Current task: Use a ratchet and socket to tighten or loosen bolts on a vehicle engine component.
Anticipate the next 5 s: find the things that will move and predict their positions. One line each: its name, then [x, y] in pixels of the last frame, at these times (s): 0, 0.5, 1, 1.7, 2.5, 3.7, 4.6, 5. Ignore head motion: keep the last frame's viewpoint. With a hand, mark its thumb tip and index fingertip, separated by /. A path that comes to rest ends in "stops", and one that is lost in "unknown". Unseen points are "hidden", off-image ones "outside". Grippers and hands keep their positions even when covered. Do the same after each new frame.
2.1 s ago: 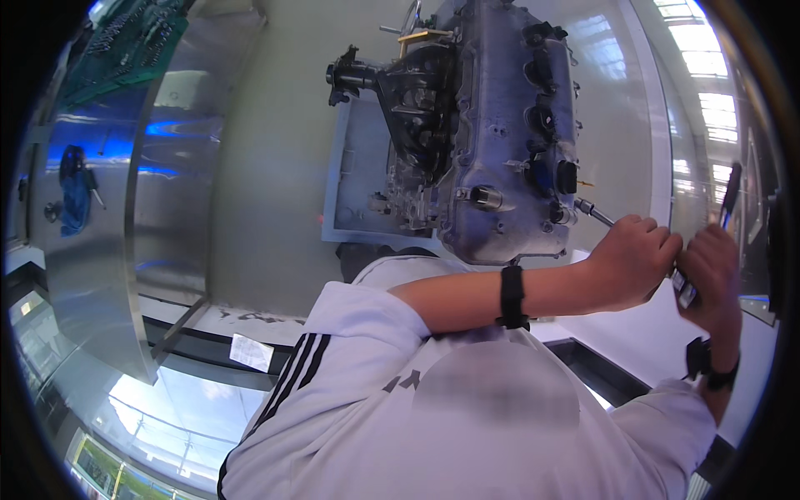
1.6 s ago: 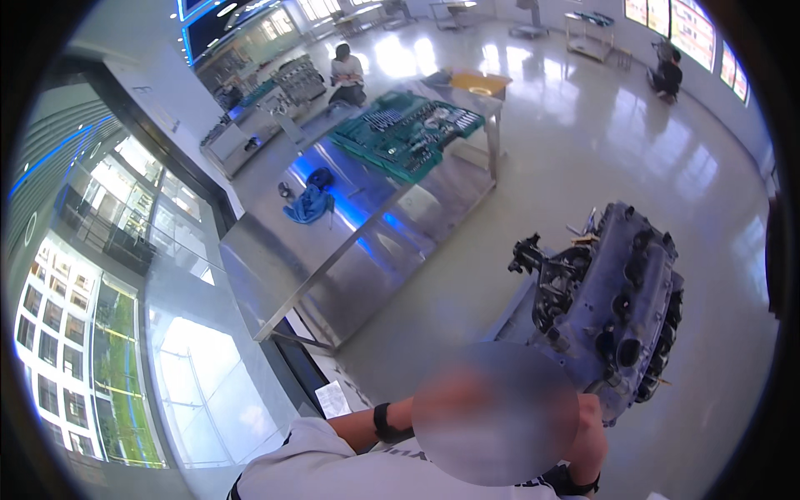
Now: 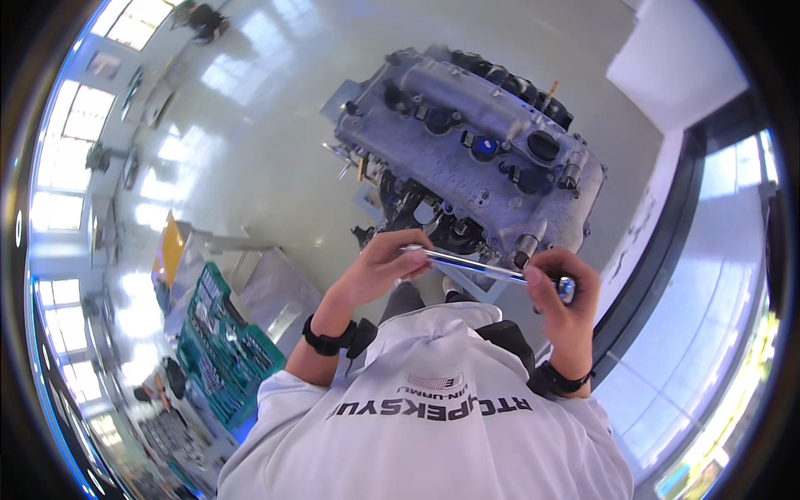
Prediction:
chrome ratchet wrench with extension and socket: [506, 275] [572, 176] [555, 148] [539, 107] [530, 67] [486, 54] [519, 88] [519, 106]
left hand: [419, 255]/[426, 257] [508, 153]/[509, 141] [510, 159]/[512, 147] [535, 100]/[522, 120] [542, 89]/[537, 101] [508, 75]/[499, 85] [553, 116]/[545, 122] [552, 117]/[542, 122]
right hand: [519, 271]/[521, 269] [587, 152]/[597, 172] [549, 113]/[566, 122] [549, 102]/[521, 60] [580, 120]/[582, 117] [549, 85]/[564, 92] [564, 115]/[573, 117] [567, 117]/[575, 117]

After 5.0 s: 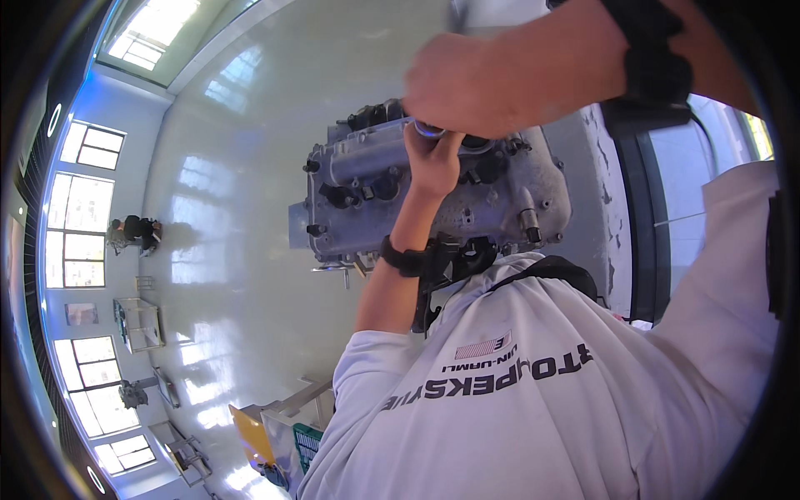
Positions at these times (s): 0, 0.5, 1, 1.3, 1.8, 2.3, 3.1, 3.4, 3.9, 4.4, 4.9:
chrome ratchet wrench with extension and socket: [430, 129] [432, 131] [493, 145] [438, 138] [471, 137] [504, 136] [453, 130] [442, 85] [400, 78] [379, 90] [420, 49]
left hand: [459, 112]/[456, 123] [461, 114]/[462, 128] [449, 115]/[449, 128] [462, 122]/[452, 138] [448, 119]/[446, 127] [453, 116]/[462, 130] [465, 109]/[469, 124] [479, 118]/[478, 119] [476, 112]/[476, 120] [469, 112]/[471, 129] [463, 119]/[465, 125]
right hand: [470, 104]/[475, 97] [456, 99]/[460, 91] [454, 96]/[458, 88] [460, 102]/[463, 93] [454, 102]/[457, 93] [450, 103]/[448, 94] [457, 95]/[448, 93] [469, 89]/[456, 88] [446, 100]/[442, 94] [433, 107]/[429, 107] [456, 124]/[451, 119]

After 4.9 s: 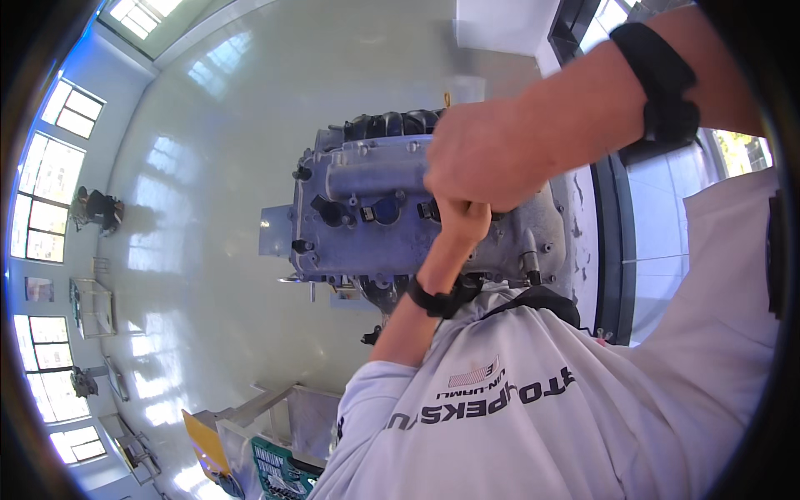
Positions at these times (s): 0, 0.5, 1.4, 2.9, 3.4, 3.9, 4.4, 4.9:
chrome ratchet wrench with extension and socket: [462, 69] [483, 95] [517, 146] [544, 145] [529, 154] [532, 142] [528, 147] [509, 134]
left hand: [491, 153]/[486, 157] [476, 149]/[478, 147] [514, 148]/[510, 158] [539, 162]/[529, 162] [532, 162]/[521, 158] [534, 155]/[526, 148] [535, 157]/[529, 151] [506, 156]/[496, 163]
right hand: [486, 158]/[483, 153] [485, 135]/[480, 130] [508, 144]/[509, 138] [527, 147]/[533, 147] [509, 147]/[506, 145] [501, 141]/[508, 137] [519, 156]/[519, 148] [508, 112]/[484, 109]

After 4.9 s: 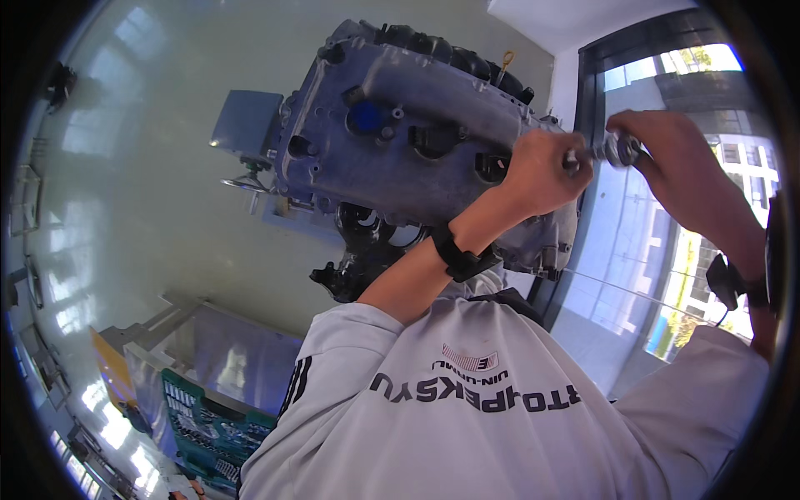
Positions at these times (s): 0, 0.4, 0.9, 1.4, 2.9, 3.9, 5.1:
chrome ratchet wrench with extension and socket: [615, 149] [585, 126] [568, 105] [569, 116] [623, 199] [537, 279] [539, 122]
left hand: [588, 159]/[574, 159] [583, 140]/[566, 153] [565, 114]/[549, 130] [556, 86]/[550, 93] [622, 205]/[607, 210] [415, 163]/[425, 132] [436, 158]/[450, 143]
right hand: [639, 138]/[621, 120] [610, 118]/[608, 104] [623, 168]/[622, 147] [608, 167]/[614, 161] [654, 206]/[667, 208] [564, 282]/[560, 300] [538, 74]/[579, 109]

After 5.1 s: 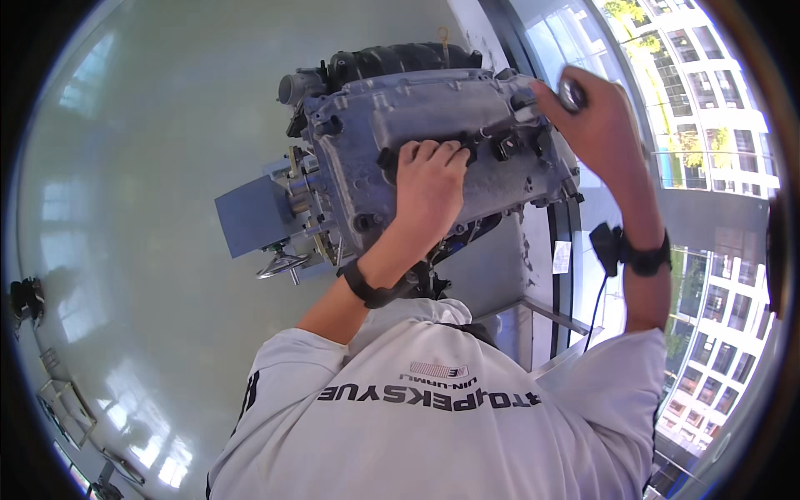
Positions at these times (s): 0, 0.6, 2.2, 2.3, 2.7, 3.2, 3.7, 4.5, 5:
chrome ratchet wrench with extension and socket: [538, 110] [539, 89] [578, 108] [574, 109] [559, 105] [555, 87] [566, 100] [536, 82] [567, 131]
left hand: [463, 166]/[468, 149] [527, 85]/[519, 100] [565, 126]/[560, 123] [573, 127]/[568, 123] [554, 122]/[545, 120] [542, 103]/[535, 100] [541, 96]/[536, 101] [521, 111]/[517, 110] [544, 129]/[539, 125]
right hand: [535, 84]/[568, 93] [584, 116]/[568, 81] [600, 99]/[591, 95] [608, 107]/[601, 102] [575, 86]/[562, 80] [574, 73]/[559, 77] [559, 92]/[532, 81] [549, 93]/[538, 95] [583, 126]/[571, 115]

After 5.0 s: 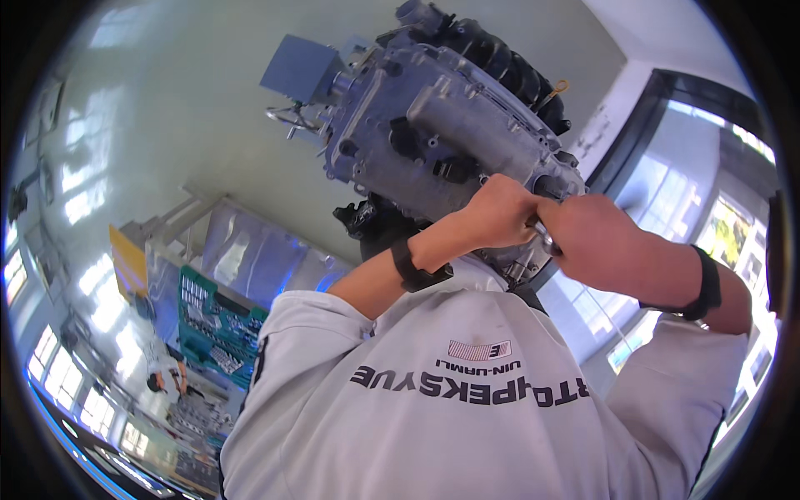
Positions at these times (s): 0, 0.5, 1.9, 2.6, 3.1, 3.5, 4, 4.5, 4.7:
chrome ratchet wrench with extension and socket: [546, 237] [554, 252] [476, 161] [459, 172] [476, 171] [463, 148] [475, 155] [485, 141] [484, 154]
left hand: [536, 218]/[535, 212] [551, 216]/[537, 219] [492, 144]/[479, 126] [488, 152]/[472, 125] [501, 157]/[480, 115] [485, 128]/[484, 115] [508, 145]/[502, 146] [512, 141]/[505, 143] [507, 145]/[503, 142]
right hand: [557, 248]/[559, 232] [554, 273]/[558, 259] [534, 200]/[539, 184] [515, 191]/[518, 168] [523, 170]/[523, 151] [508, 161]/[511, 136] [519, 172]/[523, 150] [512, 181]/[511, 161] [535, 163]/[527, 131]

